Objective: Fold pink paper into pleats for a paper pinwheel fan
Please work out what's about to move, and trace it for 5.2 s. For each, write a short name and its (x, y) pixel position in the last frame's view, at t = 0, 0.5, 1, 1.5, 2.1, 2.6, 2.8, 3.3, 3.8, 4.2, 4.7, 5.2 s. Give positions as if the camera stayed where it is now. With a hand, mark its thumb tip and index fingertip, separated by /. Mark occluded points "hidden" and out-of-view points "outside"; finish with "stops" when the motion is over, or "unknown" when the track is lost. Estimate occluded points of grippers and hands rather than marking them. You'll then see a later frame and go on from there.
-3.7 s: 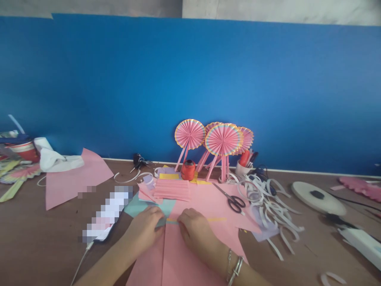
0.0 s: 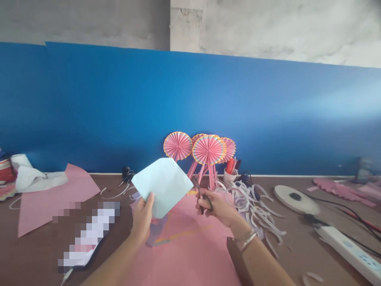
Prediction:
light blue paper sheet: (162, 186) (179, 195) (173, 187) (172, 186) (164, 180) (159, 176) (159, 177) (158, 178) stops
black-handled scissors: (201, 196) (211, 190) (203, 194) (201, 197) (206, 193) (195, 202) stops
left hand: (156, 192)/(157, 197) (160, 196)/(167, 194) (167, 199)/(167, 197) (164, 198)/(166, 195) (161, 195)/(160, 194) (158, 192)/(157, 191) stops
right hand: (199, 202)/(198, 199) (204, 194)/(207, 187) (199, 201)/(199, 190) (196, 201)/(196, 192) (198, 194)/(201, 189) (190, 208)/(191, 206) stops

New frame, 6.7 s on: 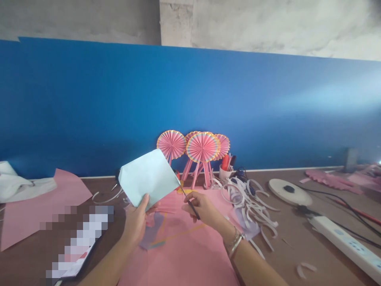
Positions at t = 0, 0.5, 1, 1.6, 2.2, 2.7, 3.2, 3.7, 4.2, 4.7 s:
light blue paper sheet: (149, 179) (149, 179) (154, 181) (154, 181) (158, 183) (162, 186) (164, 187) (166, 188) (167, 189) (170, 192)
black-handled scissors: (188, 200) (188, 200) (189, 199) (188, 198) (190, 197) (192, 197) (192, 197) (193, 197) (194, 197) (196, 197)
left hand: (151, 195)/(149, 194) (150, 195)/(149, 193) (153, 197)/(152, 194) (154, 197)/(152, 194) (157, 199)/(157, 198) (162, 200)/(158, 199) (164, 202)/(161, 203) (165, 203)/(163, 203) (166, 204)/(165, 206) (169, 206)/(165, 207)
right hand: (184, 207)/(186, 205) (184, 207)/(186, 205) (185, 205)/(186, 203) (184, 206)/(187, 203) (184, 204)/(187, 201) (185, 204)/(188, 200) (188, 204)/(190, 200) (194, 205)/(188, 196) (196, 204)/(190, 197) (195, 202)/(194, 197)

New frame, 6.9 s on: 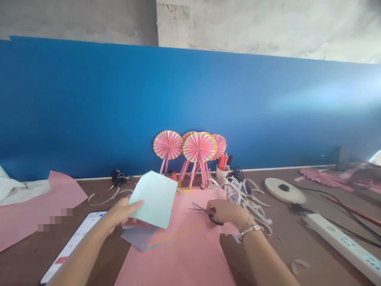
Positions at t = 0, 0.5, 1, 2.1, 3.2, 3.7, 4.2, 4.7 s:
black-handled scissors: (208, 211) (212, 211) hidden (216, 205) stops
pink paper sheet with yellow border: (179, 263) (179, 263) (179, 263) (184, 268) (181, 277) stops
thin light blue paper strip: hidden hidden (209, 193) (206, 192) (175, 212) (176, 229) (180, 242) (180, 243)
left hand: (146, 203)/(141, 206) (131, 199)/(128, 194) (186, 271)/(198, 246) outside (166, 207)/(165, 212) (163, 224)/(161, 230) (160, 238)/(162, 243) (161, 239)/(164, 243)

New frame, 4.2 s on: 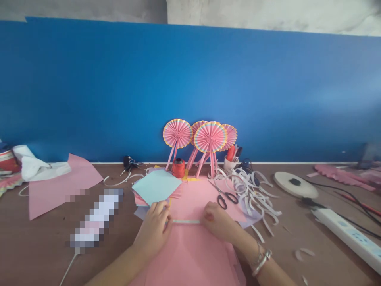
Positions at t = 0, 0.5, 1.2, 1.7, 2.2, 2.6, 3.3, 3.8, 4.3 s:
thin light blue paper strip: (189, 222) (188, 223) (190, 222) (184, 218) (182, 216) (180, 215) (181, 215) (181, 214) (184, 216)
left hand: (168, 218)/(171, 223) (169, 219)/(172, 223) (175, 218)/(176, 225) (176, 225)/(179, 232) (176, 250)/(182, 241) (175, 245)/(176, 236) (175, 241)/(176, 238) (179, 242)/(178, 229) (178, 245)/(177, 239)
right hand: (207, 219)/(210, 223) (207, 221)/(207, 225) (202, 206)/(200, 209) (197, 214)/(194, 221) (184, 213)/(183, 218) (184, 213)/(184, 218) (182, 216)/(184, 219) (180, 215)/(184, 219) (200, 212)/(204, 214)

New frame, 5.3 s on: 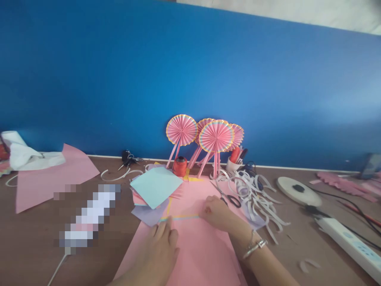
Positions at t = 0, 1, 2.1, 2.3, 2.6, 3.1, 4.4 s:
pink paper sheet with yellow border: (190, 253) (190, 253) (197, 243) (196, 242) (195, 239) (195, 238) (201, 223)
thin light blue paper strip: (188, 218) (188, 217) (195, 208) (197, 206) (197, 204) (197, 204) (194, 199)
left hand: (174, 245)/(173, 239) (172, 245)/(172, 240) (184, 215)/(186, 202) (196, 208)/(192, 211) (193, 207)/(186, 213) (192, 206)/(184, 210) (177, 208)/(175, 207)
right hand: (205, 213)/(207, 215) (217, 213)/(219, 213) (213, 206)/(212, 208) (213, 203)/(213, 205) (217, 201)/(213, 202) (216, 199)/(214, 202) (218, 190)/(223, 197)

